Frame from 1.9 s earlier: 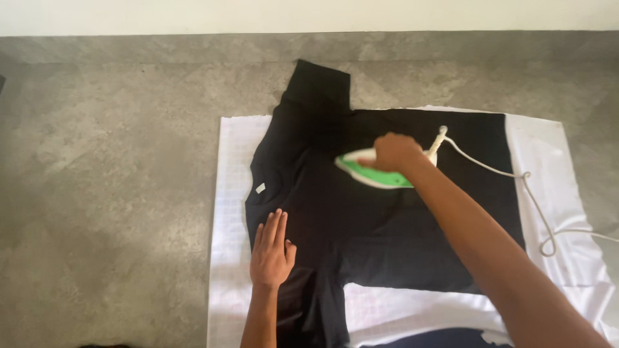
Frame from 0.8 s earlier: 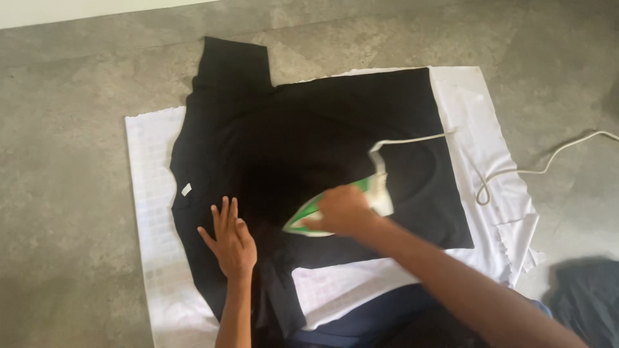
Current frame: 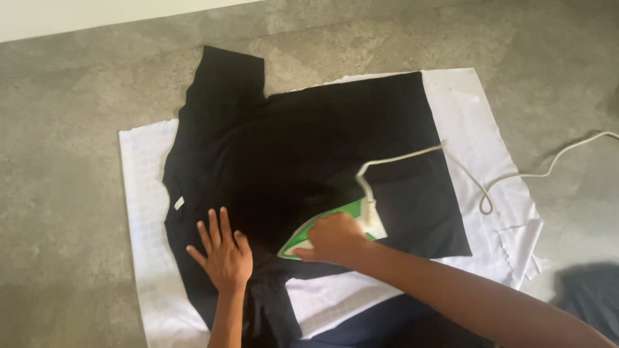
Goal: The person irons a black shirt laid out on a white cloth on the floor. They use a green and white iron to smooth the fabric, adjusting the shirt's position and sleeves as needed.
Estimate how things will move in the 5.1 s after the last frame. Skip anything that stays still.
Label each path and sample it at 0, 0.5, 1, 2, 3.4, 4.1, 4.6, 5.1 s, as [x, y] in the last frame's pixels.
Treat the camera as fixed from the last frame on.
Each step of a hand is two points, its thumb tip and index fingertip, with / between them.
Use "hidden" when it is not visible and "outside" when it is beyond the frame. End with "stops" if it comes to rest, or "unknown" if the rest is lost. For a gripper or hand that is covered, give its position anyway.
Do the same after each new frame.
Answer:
green and white iron: [335, 232] [388, 127] [314, 137] [446, 130] [323, 145] [370, 147] [375, 174] [293, 225]
left hand: [235, 234]/[220, 211] [233, 239]/[215, 216] [232, 241]/[213, 217] [417, 252]/[425, 256] [212, 240]/[201, 213] [216, 239]/[211, 213] stops
right hand: [297, 249]/[332, 243] [356, 125]/[391, 124] [278, 138]/[306, 131] [420, 119]/[441, 122] [286, 138]/[313, 143] [344, 132]/[367, 140] [362, 168]/[375, 174] [276, 230]/[288, 233]

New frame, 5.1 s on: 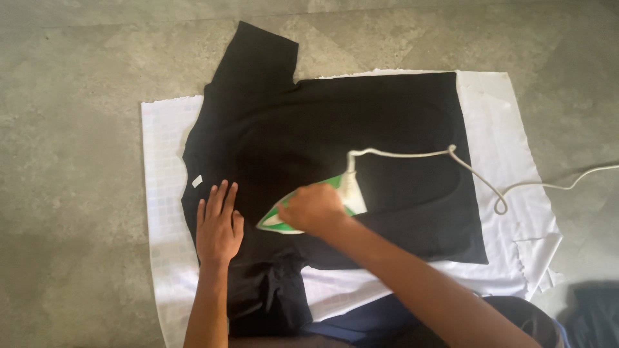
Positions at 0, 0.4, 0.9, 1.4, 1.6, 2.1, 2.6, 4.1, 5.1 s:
green and white iron: [314, 208] [443, 202] [348, 223] [444, 202] [448, 147] [423, 220] [401, 160] [227, 154] [240, 212]
left hand: [236, 212]/[235, 185] [238, 211]/[237, 183] [236, 213]/[237, 184] [235, 211]/[237, 184] [236, 212]/[237, 184] [234, 212]/[235, 184] [237, 213]/[236, 183] [215, 229]/[208, 198] [205, 232]/[196, 224]
right hand: [297, 211]/[308, 215] [428, 194]/[443, 201] [317, 230]/[345, 234] [434, 177]/[453, 179] [444, 118]/[464, 129] [416, 195]/[435, 201] [384, 141]/[406, 138] [198, 149]/[217, 136] [215, 211]/[239, 192]

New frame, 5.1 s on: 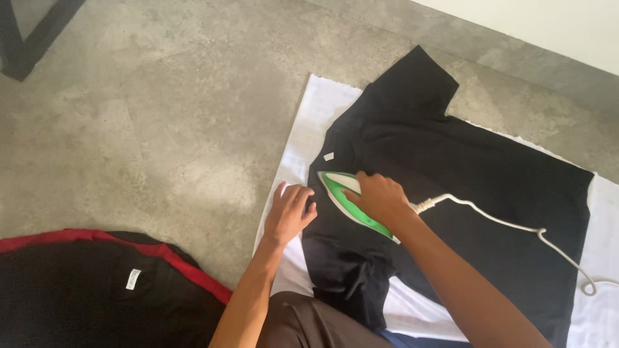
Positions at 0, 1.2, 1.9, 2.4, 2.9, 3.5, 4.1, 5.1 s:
green and white iron: [360, 203] [374, 195] [381, 170] [366, 154] [357, 168] [354, 167] [358, 176] [364, 174]
left hand: [313, 205]/[312, 194] [315, 200]/[311, 202] [342, 194]/[347, 171] [337, 196]/[344, 180] [320, 206]/[323, 183] [318, 205]/[323, 188] stops
right hand: [343, 192]/[363, 186] [358, 174]/[384, 177] [368, 153]/[388, 149] [351, 143]/[365, 133] [341, 159]/[357, 151] [340, 151]/[361, 147] [341, 163]/[360, 158] [342, 160]/[363, 159]

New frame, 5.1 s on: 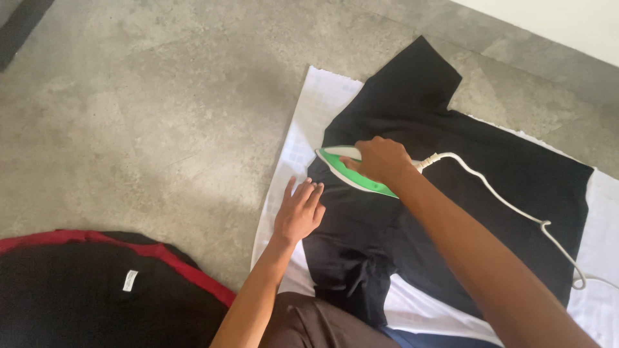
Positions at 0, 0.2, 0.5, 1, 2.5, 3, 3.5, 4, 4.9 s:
green and white iron: [364, 170] [360, 162] [360, 166] [364, 165] [358, 171] [475, 226] [419, 226] [452, 266] [397, 243]
left hand: [318, 202]/[323, 186] [318, 202]/[322, 186] [319, 201]/[322, 186] [317, 202]/[322, 185] [316, 202]/[325, 186] [314, 201]/[324, 187] [316, 198]/[326, 175] [317, 198]/[315, 172] [323, 202]/[320, 186]
right hand: [342, 156]/[362, 154] [337, 149]/[359, 147] [341, 155]/[359, 151] [343, 153]/[360, 150] [331, 160]/[348, 159] [450, 215]/[463, 212] [392, 226]/[405, 220] [422, 270]/[443, 266] [369, 237]/[389, 238]

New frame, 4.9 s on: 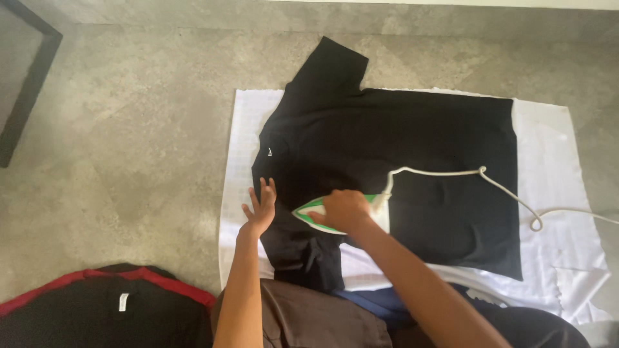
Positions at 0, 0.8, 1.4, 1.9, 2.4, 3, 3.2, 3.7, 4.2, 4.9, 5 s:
green and white iron: [341, 214] [362, 210] [493, 240] [372, 223] [471, 235] [411, 144] [400, 169] [473, 130] [351, 133] [456, 174] [408, 175]
left hand: [274, 197]/[272, 185] [279, 190]/[269, 180] [302, 213]/[272, 179] [306, 215]/[273, 180] [302, 201]/[283, 178] [309, 205]/[301, 178] [310, 203]/[301, 176] [309, 203]/[301, 176] stops
right hand: [312, 214]/[337, 212] [329, 208]/[354, 210] [463, 233]/[491, 238] [341, 229]/[365, 230] [442, 236]/[466, 236] [390, 123]/[416, 132] [371, 158]/[397, 164] [445, 113]/[470, 122] [318, 126]/[335, 124] [425, 169]/[451, 173] [373, 174]/[400, 175]

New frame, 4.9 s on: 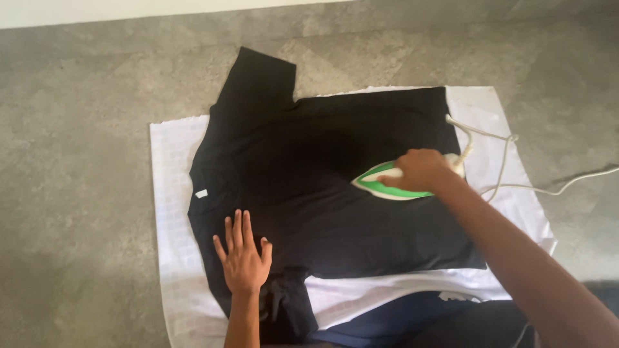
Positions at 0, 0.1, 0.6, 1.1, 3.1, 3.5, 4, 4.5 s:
green and white iron: [406, 178] [360, 188] [384, 217] [383, 227] [550, 175] [519, 178] hidden hidden
black t-shirt: [329, 187] [329, 187] [329, 187] [329, 187] [329, 187] [338, 184] [336, 192] [353, 187]
left hand: [262, 240]/[245, 213] [261, 241]/[241, 215] [255, 241]/[233, 220] [242, 241]/[216, 225] [226, 238]/[204, 224] [213, 220]/[193, 214] [227, 230]/[216, 231] [249, 246]/[239, 237]
right hand: [375, 180]/[401, 176] [324, 195]/[352, 188] [350, 227]/[377, 218] [350, 239]/[377, 230] [545, 197]/[545, 186] [498, 212]/[517, 206] [229, 180]/[199, 167] [245, 148]/[241, 154]

